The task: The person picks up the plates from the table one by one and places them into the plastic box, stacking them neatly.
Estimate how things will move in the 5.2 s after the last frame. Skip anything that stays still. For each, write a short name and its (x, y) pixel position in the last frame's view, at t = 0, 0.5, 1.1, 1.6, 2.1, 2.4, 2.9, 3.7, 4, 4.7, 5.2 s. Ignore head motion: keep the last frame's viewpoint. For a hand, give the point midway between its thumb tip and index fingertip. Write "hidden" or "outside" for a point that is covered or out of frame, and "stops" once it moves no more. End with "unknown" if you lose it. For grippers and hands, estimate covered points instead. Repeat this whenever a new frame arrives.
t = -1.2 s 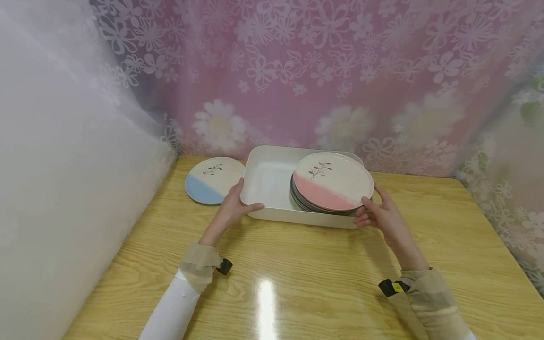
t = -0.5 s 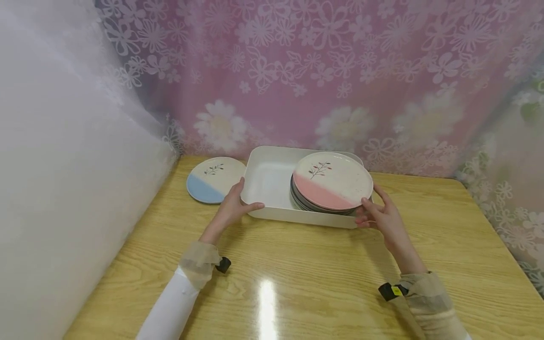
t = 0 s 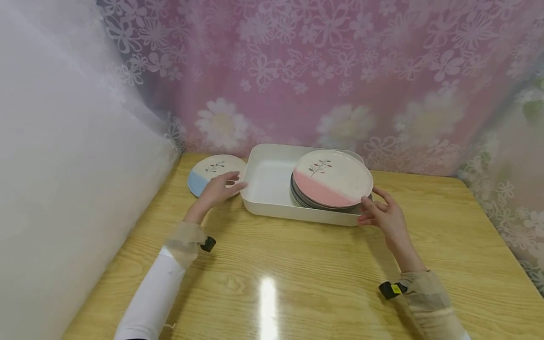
blue and cream plate: (217, 176) (217, 176) (218, 177) (217, 177) (210, 177) (202, 174) (235, 173) (298, 234) (302, 238) (316, 224) (337, 179)
left hand: (247, 178) (197, 184) (194, 191) (198, 186) (190, 185) (179, 187) (204, 179) (259, 225) (264, 231) (274, 213) (258, 181)
right hand: (372, 193) (372, 194) (372, 195) (373, 195) (374, 197) (383, 195) (365, 193) (345, 240) (349, 244) (364, 229) (377, 191)

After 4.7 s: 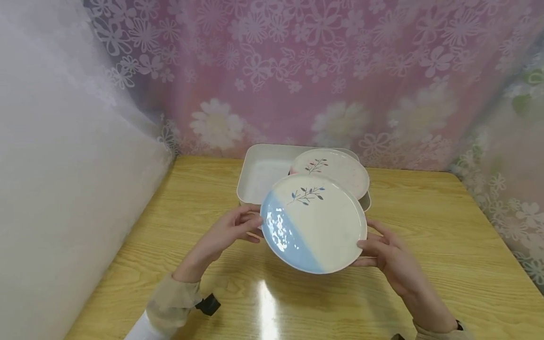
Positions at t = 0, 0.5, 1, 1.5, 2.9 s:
blue and cream plate: (314, 224) (333, 178) (336, 174) (337, 175) (331, 174)
left hand: (271, 214) (254, 182) (259, 186) stops
right hand: (361, 228) (373, 189) (372, 182) (373, 184) (368, 181)

